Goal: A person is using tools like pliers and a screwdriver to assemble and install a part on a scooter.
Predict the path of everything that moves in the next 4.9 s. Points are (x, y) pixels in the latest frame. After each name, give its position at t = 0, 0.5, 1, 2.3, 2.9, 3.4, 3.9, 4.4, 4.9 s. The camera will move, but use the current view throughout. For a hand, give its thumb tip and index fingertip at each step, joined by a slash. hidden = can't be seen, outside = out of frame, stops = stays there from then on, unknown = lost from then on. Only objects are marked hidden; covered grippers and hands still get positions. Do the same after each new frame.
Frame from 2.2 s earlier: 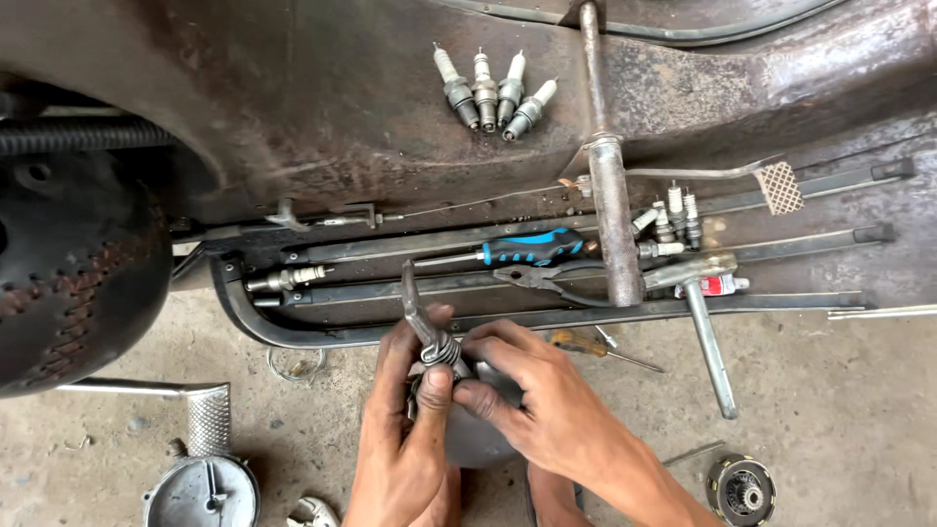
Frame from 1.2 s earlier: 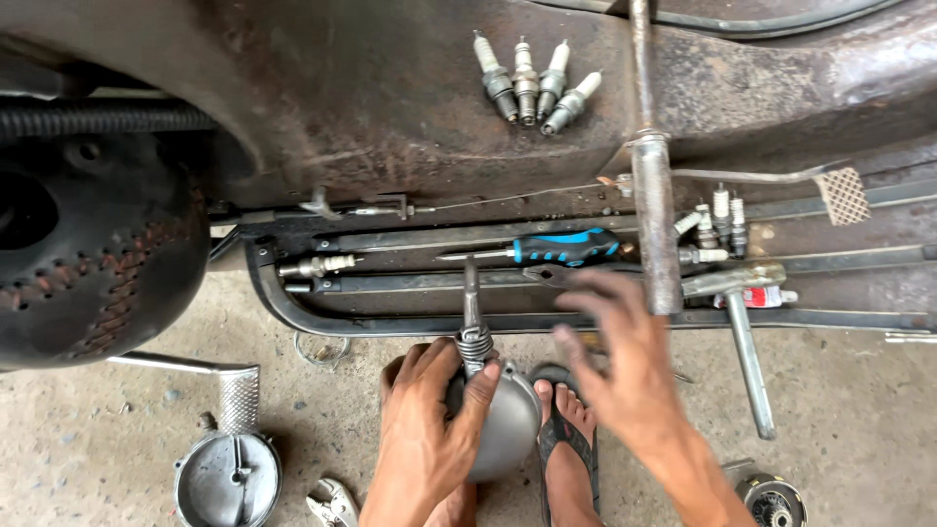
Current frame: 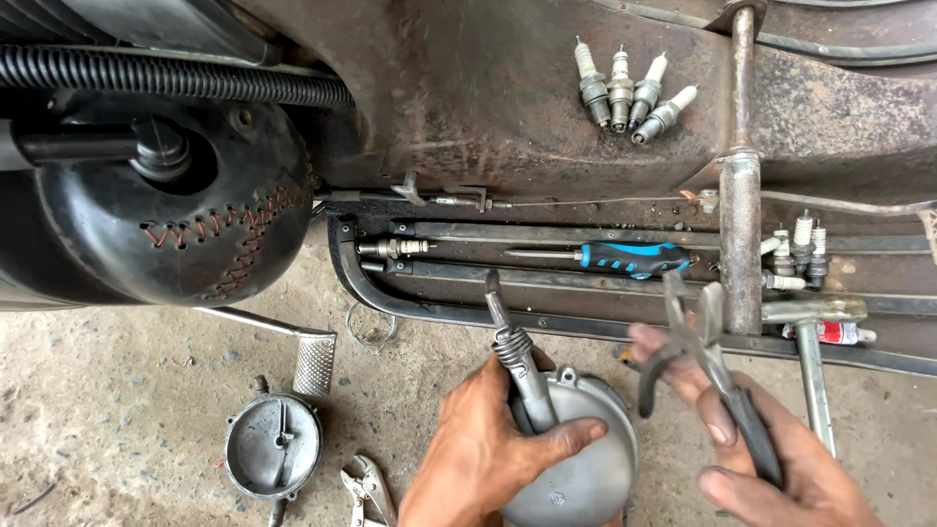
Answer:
round silver clutch cover with spring lever: (568, 446) (531, 462) (531, 468) (507, 496) (438, 505) (492, 496) (462, 418) (465, 393) (469, 426)
black-handled pliers: (706, 373) (612, 425) (609, 440) (594, 459) (605, 453) (660, 439) (637, 304) stops
left hand: (596, 430)/(547, 375) (560, 410)/(529, 390) (561, 402)/(513, 390) (533, 426)/(498, 415) (496, 470)/(469, 444) (583, 465)/(549, 447) (552, 382)/(517, 371) (566, 363)/(533, 353) (542, 378)/(509, 355)
right hand: (707, 482)/(720, 458) (664, 494)/(582, 405) (631, 501)/(581, 409) (614, 507)/(579, 466) (618, 488)/(616, 477) (666, 481)/(671, 445) (624, 374)/(643, 339) (475, 501)/(501, 496) (527, 471)/(540, 473)

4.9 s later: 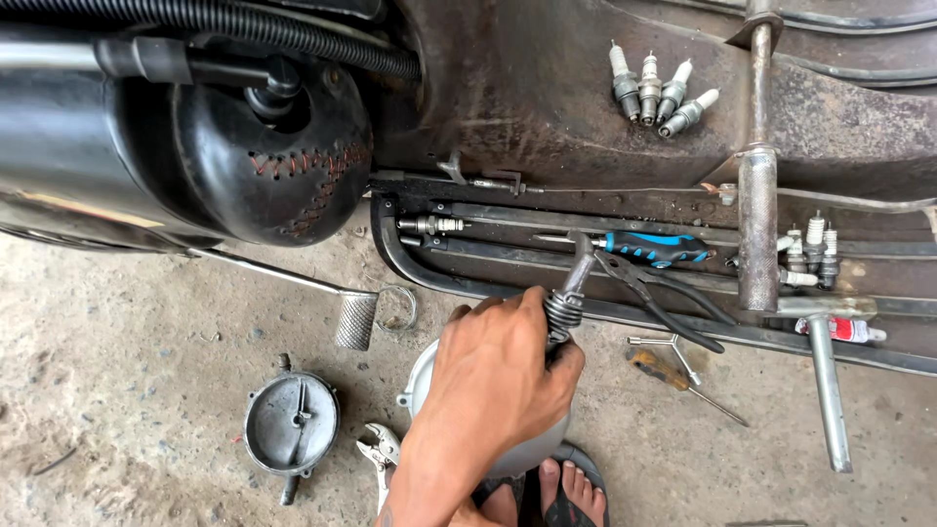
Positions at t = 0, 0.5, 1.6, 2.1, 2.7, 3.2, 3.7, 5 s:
round silver clutch cover with spring lever: (493, 391) (463, 456) (481, 515) (498, 501) (489, 470) (527, 466) (538, 481) (516, 489)
silver locking pliers: (382, 463) hidden (559, 503) (572, 494) (598, 478) (666, 483) (660, 472) (643, 491)
left hand: (566, 347)/(534, 328) (524, 395)/(495, 395) (531, 462)/(505, 463) (551, 450)/(528, 440) (556, 436)/(531, 425) (608, 429)/(569, 406) (561, 391)/(539, 413) (567, 427)/(542, 424)
right hand: (534, 471)/(547, 475) (512, 489)/(513, 432) outside/(547, 507) outside/(567, 484) (579, 512)/(561, 458) outside/(612, 450) (620, 484)/(606, 487) outside/(595, 485)

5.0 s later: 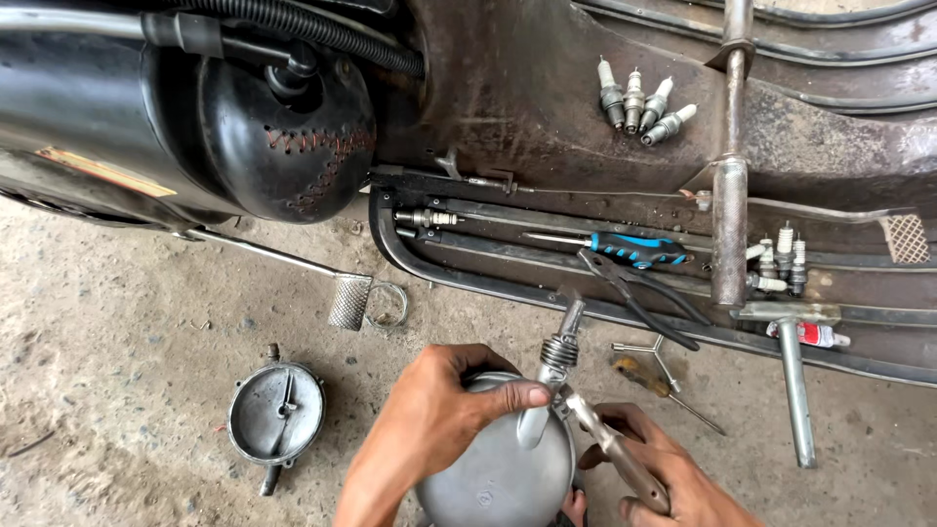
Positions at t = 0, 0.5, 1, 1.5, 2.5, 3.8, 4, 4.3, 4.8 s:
round silver clutch cover with spring lever: (498, 451) (470, 465) (458, 479) outside (471, 480) (469, 473) (473, 476) (463, 473) (466, 482)
silver locking pliers: (612, 448) (601, 437) (599, 456) (564, 502) (575, 468) (616, 471) (575, 453) (575, 435) (571, 431)
left hand: (547, 393)/(524, 395) (534, 393)/(487, 412) (517, 413)/(491, 431) (505, 472)/(478, 481) (511, 418)/(484, 415) (507, 410)/(476, 427) (505, 413)/(483, 431) (498, 407)/(472, 429) (506, 414)/(478, 433)
right hand: (618, 496)/(573, 462) (647, 505)/(568, 430) outside/(594, 445) (538, 489)/(549, 460) (564, 491)/(562, 488) (607, 486)/(612, 466) (591, 484)/(591, 457) (575, 488)/(562, 446) (565, 468)/(578, 462)

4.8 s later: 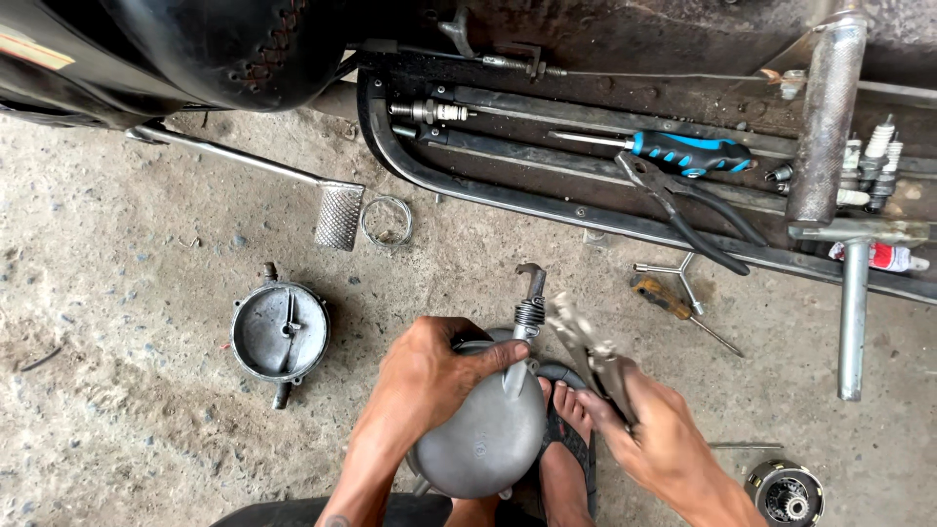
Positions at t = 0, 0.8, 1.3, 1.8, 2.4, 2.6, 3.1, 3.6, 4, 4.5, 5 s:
round silver clutch cover with spring lever: (480, 420) (470, 426) (466, 419) (468, 427) (462, 435) (464, 434) (478, 433) (513, 430) (553, 390) (558, 335) (575, 360)
silver locking pliers: (594, 363) (624, 371) (558, 345) (614, 385) (607, 383) (568, 356) (579, 366) (569, 352) (575, 359) (583, 367) (600, 367)
left hand: (527, 350)/(493, 368) (510, 349)/(487, 374) (502, 347)/(478, 368) (500, 354)/(476, 375) (488, 361)/(477, 374) (491, 366)/(477, 382) (502, 369)/(488, 362) (534, 382)/(520, 358) (562, 329)/(539, 320) (581, 282)/(559, 277) (627, 324)/(597, 308)
right hand: (587, 401)/(600, 395) (608, 401)/(626, 388) (577, 389)/(579, 352) (600, 408)/(608, 376) (592, 401)/(600, 364) (578, 391)/(581, 357) (580, 387)/(582, 389) (579, 374)/(588, 358) (587, 380)/(594, 358) (586, 374)/(596, 348) (655, 372)/(599, 338)

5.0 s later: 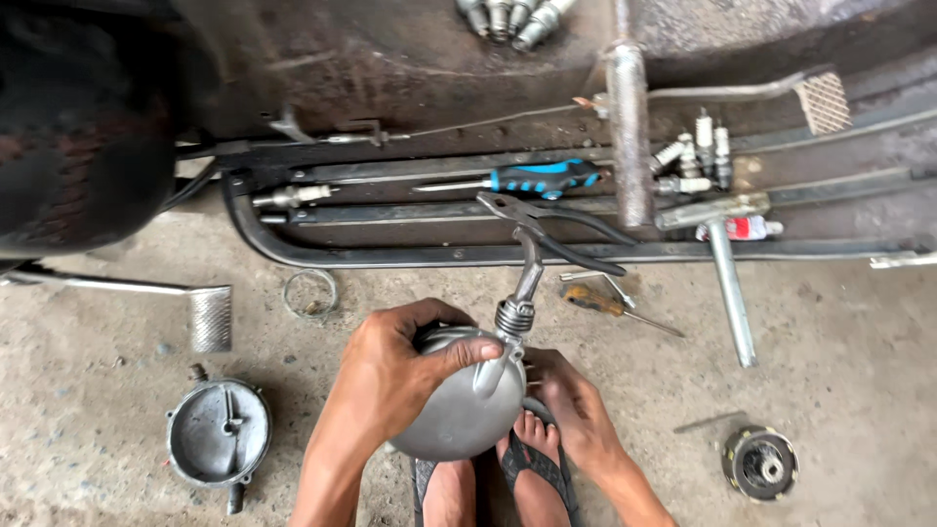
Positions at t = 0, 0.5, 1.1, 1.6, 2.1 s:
round silver clutch cover with spring lever: (460, 392) (519, 444) (463, 446) (490, 409) (411, 420)
round dark clutch assembly with gear: (760, 463) (760, 463) (759, 449) (749, 442) (471, 320)
left hand: (495, 347)/(477, 335) (560, 407)/(533, 390) (492, 381)/(472, 390) (515, 345)/(489, 365) (419, 348)/(410, 358)
right hand: (550, 381)/(508, 358) (549, 441)/(530, 402) (724, 450)/(804, 462) (712, 441)/(777, 428) (445, 364)/(462, 285)

